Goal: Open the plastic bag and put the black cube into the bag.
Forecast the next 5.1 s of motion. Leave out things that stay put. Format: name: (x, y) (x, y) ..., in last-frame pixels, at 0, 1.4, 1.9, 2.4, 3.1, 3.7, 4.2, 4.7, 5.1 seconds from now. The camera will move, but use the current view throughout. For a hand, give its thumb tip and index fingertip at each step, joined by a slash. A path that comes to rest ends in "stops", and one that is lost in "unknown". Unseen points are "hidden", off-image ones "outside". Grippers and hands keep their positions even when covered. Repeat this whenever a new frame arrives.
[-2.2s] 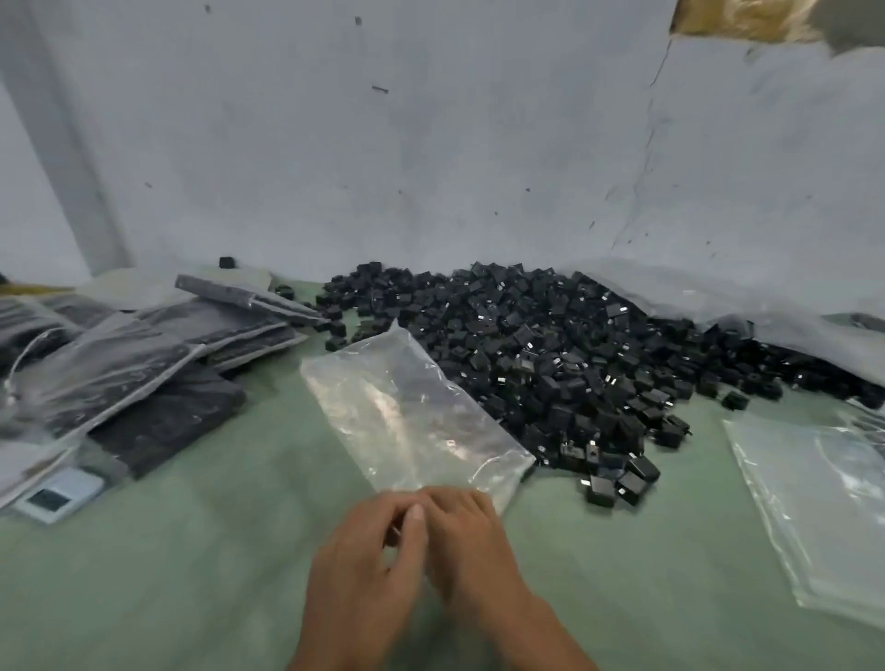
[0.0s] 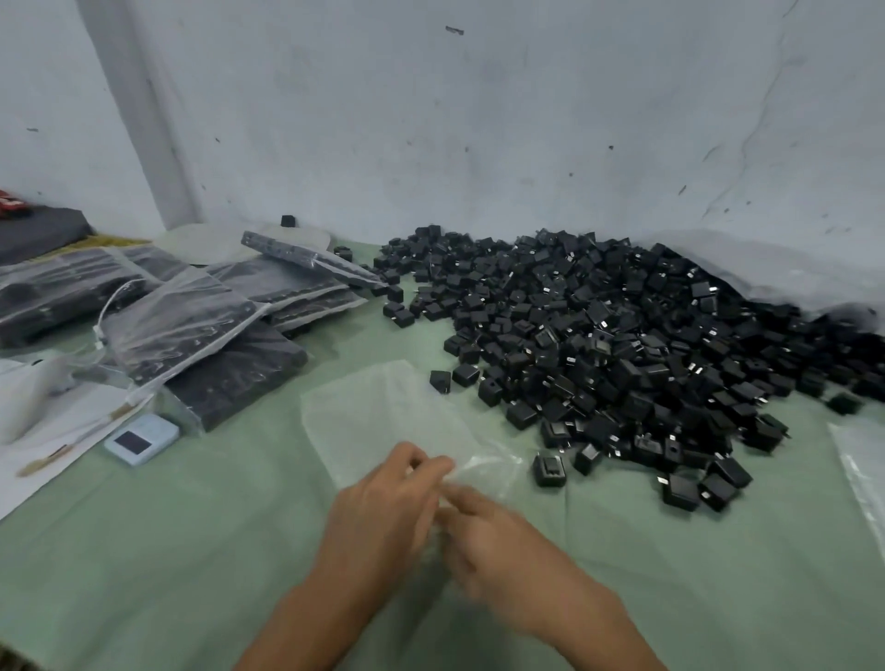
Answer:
clear plastic zip bag: (401, 436) (444, 473) (482, 520) (498, 538) (482, 538) (482, 539) (478, 535) (479, 525) (489, 534)
black cube plug adapter: (549, 470) (438, 470) (402, 469) (368, 468) (357, 473) stops
black cube plug adapter: (586, 458) (586, 458) (586, 458) (586, 458) (586, 458) (588, 460) (693, 477) (518, 589) (403, 468)
left hand: (438, 504)/(453, 475) (513, 541)/(523, 531) (568, 589)/(574, 565) (344, 442)/(351, 435) (359, 443)/(361, 467) stops
right hand: (454, 536)/(428, 523) (448, 484)/(438, 464) unknown

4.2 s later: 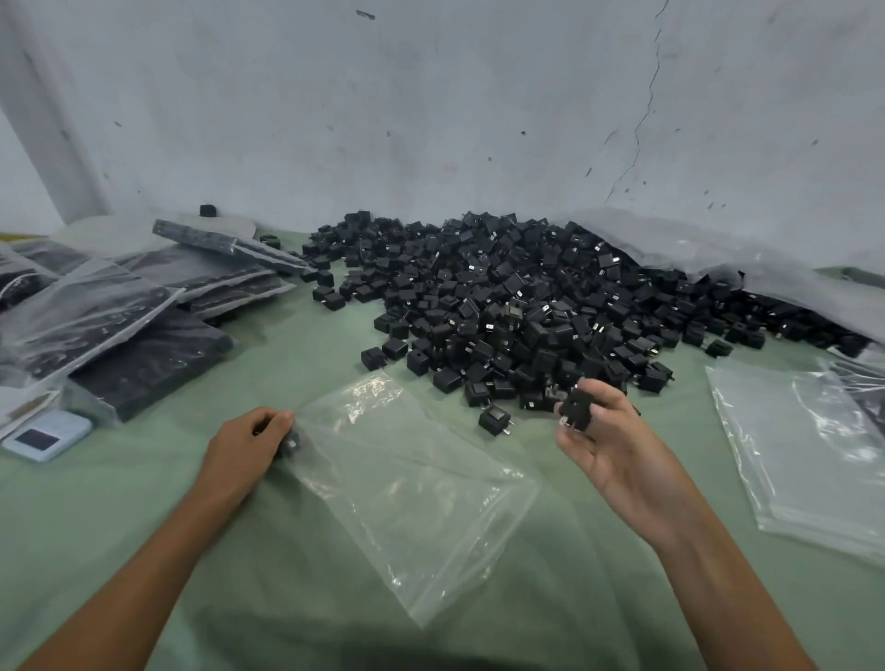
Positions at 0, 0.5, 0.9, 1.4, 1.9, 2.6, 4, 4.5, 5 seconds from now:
clear plastic zip bag: (408, 491) (408, 482) (417, 488) (422, 491) (419, 490) (411, 476) (399, 475) (401, 474) (413, 466)
black cube plug adapter: (577, 408) (433, 524) (327, 435) (311, 429) (309, 428) (310, 415) (298, 420) stops
black cube plug adapter: (494, 419) (494, 419) (494, 419) (494, 419) (494, 419) (494, 419) (492, 423) (521, 526) (350, 427)
left hand: (288, 413)/(292, 436) (290, 416)/(294, 440) (290, 416)/(291, 442) (290, 415)/(293, 432) (290, 414)/(292, 432) (292, 393)/(294, 405) (296, 396)/(296, 411) stops
right hand: (589, 412)/(574, 388) (432, 530)/(418, 510) (331, 441)/(318, 438) (308, 435)/(300, 427) (304, 437)/(282, 434) (287, 417)/(289, 413) (485, 412)/(499, 416) (517, 536)/(503, 508) (357, 429)/(342, 418)

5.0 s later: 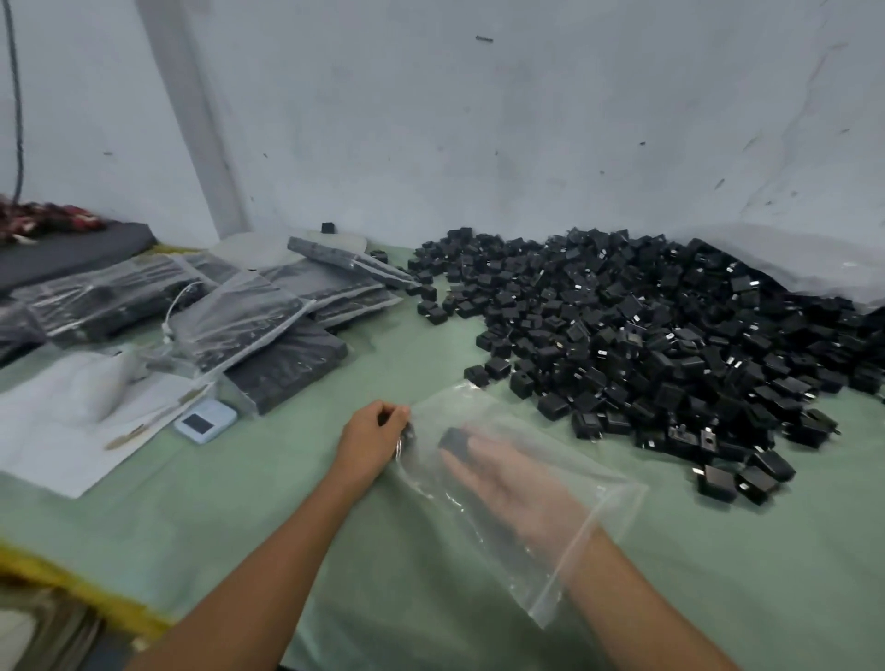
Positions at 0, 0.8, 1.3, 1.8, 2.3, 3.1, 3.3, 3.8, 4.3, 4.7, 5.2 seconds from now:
clear plastic zip bag: (514, 491) (510, 504) (498, 499) (499, 488) (503, 495) (501, 489) (504, 486) (512, 497) (512, 520) (510, 524) (501, 518)
black cube plug adapter: (456, 444) (421, 427) (417, 422) (418, 422) (419, 422) (419, 421) (421, 423) hidden hidden hidden hidden
black cube plug adapter: hidden hidden hidden hidden (568, 366) (592, 567) (502, 481) (436, 421) (432, 429) (431, 424) (428, 422)
left hand: (403, 409)/(405, 426) (407, 405)/(407, 416) (408, 400)/(406, 423) (412, 401)/(409, 422) (411, 400)/(409, 421) (412, 401)/(406, 420) (412, 403)/(408, 423) (411, 401)/(408, 421) (410, 411)/(410, 426) (424, 398)/(419, 417) (426, 396)/(418, 419)
right hand: (463, 447)/(449, 434) (431, 438)/(422, 410) (462, 447)/(476, 405) (650, 438)/(633, 434) (566, 379)/(564, 342) (601, 570)/(573, 545) (510, 482)/(492, 471) (453, 426)/(447, 414) (439, 430)/(430, 418) (434, 440)/(416, 431) (462, 464)/(478, 413)

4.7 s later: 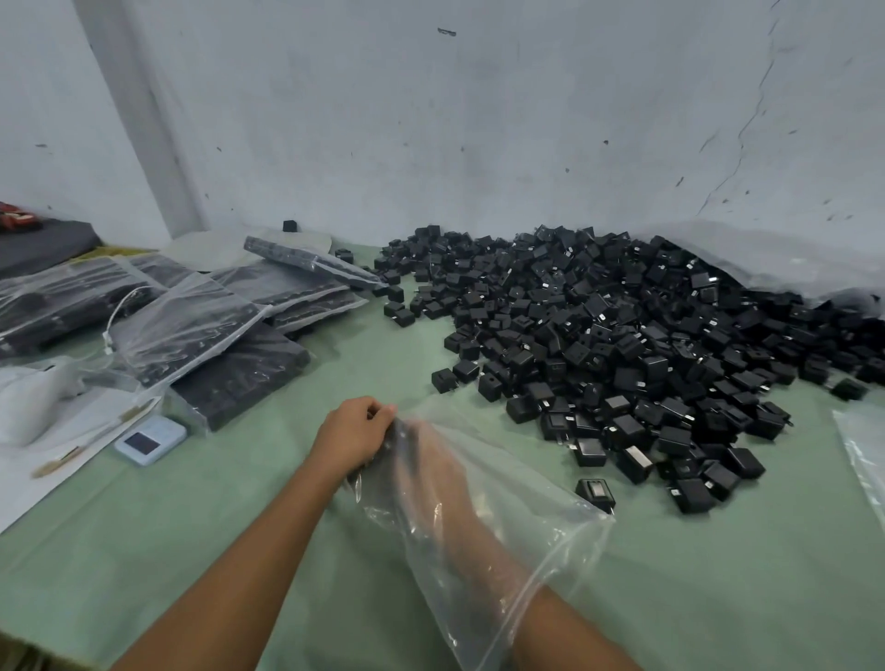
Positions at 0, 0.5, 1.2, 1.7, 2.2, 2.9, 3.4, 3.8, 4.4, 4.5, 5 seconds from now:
clear plastic zip bag: (481, 533) (472, 526) (470, 530) (469, 523) (477, 529) (485, 530) (467, 531) stops
black cube plug adapter: (596, 495) (596, 495) (596, 491) (531, 583) (429, 427) (424, 426) (414, 430) (406, 426) stops
black cube plug adapter: (590, 452) (590, 452) (590, 452) (590, 452) (590, 452) (590, 452) (590, 452) (590, 452) (596, 459) (607, 465) (628, 474)
left hand: (390, 405)/(386, 426) (393, 403)/(385, 428) (394, 402)/(385, 427) (395, 402)/(388, 427) (397, 403)/(388, 427) (402, 402)/(396, 414) (407, 398)/(398, 417) stops
right hand: (402, 449)/(384, 440) (429, 475)/(446, 421) (603, 493)/(603, 491) (534, 595)/(519, 568) (423, 432)/(412, 434) (419, 431)/(419, 418) (416, 440)/(415, 413) (457, 534)/(438, 502) (582, 474)/(575, 454) (600, 477)/(607, 467) (613, 489)/(625, 475)

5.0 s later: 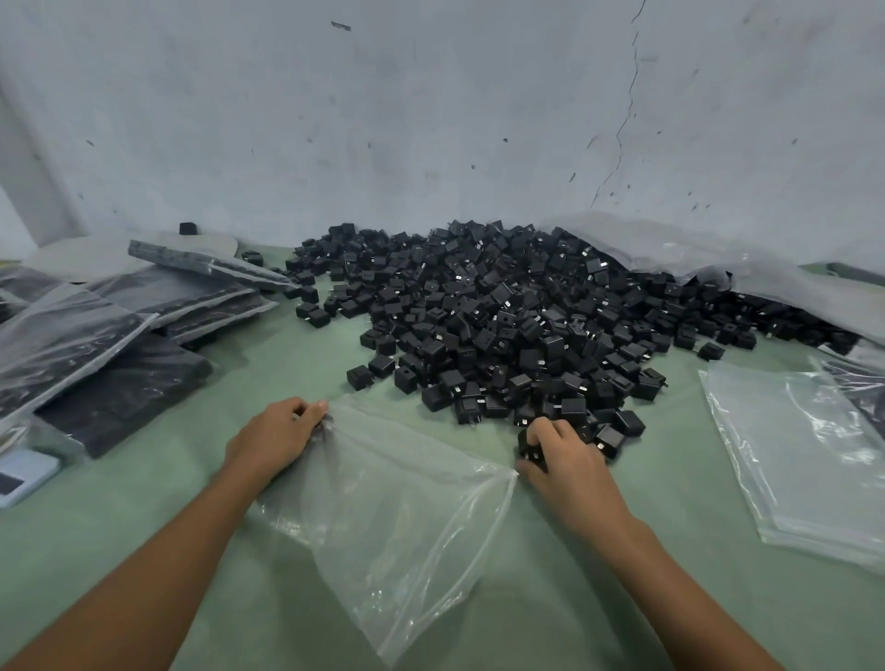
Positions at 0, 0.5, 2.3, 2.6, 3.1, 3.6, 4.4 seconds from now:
black cube plug adapter: (531, 445) (529, 546) (340, 421) (340, 426) (342, 426) (334, 419) (337, 418)
left hand: (322, 397)/(313, 426) (323, 399)/(313, 423) (321, 398)/(319, 392) (323, 398)/(331, 402) (324, 401)/(339, 399) stops
right hand: (520, 461)/(528, 447) (545, 550)/(512, 532) (349, 426)/(342, 407) (364, 429)/(335, 414) (333, 424)/(335, 404) (351, 455)/(356, 422) (575, 480)/(588, 459)

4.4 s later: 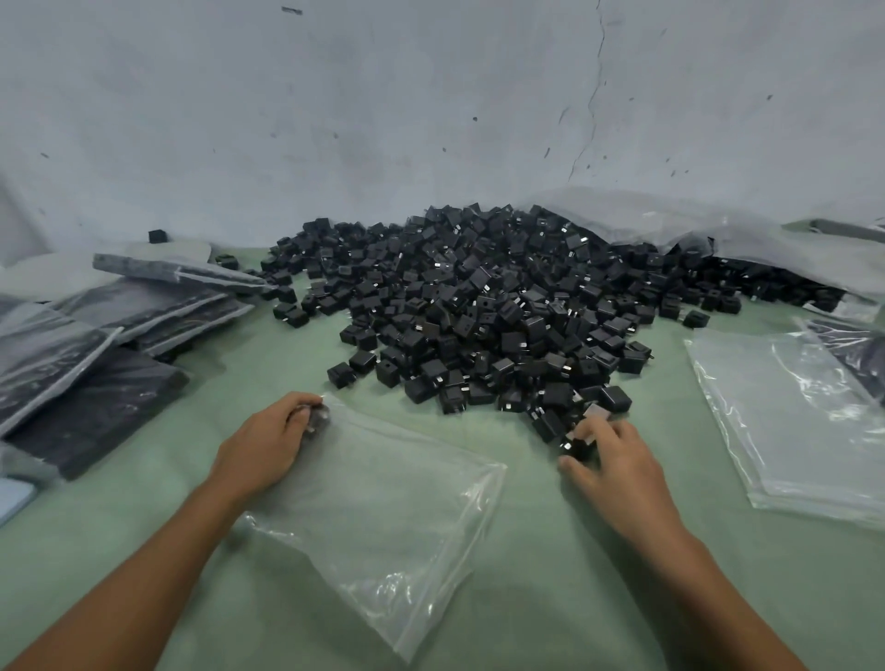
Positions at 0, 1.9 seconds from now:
black cube plug adapter: (578, 445) (322, 429)
right hand: (561, 461)/(572, 439) (321, 473)/(313, 434)

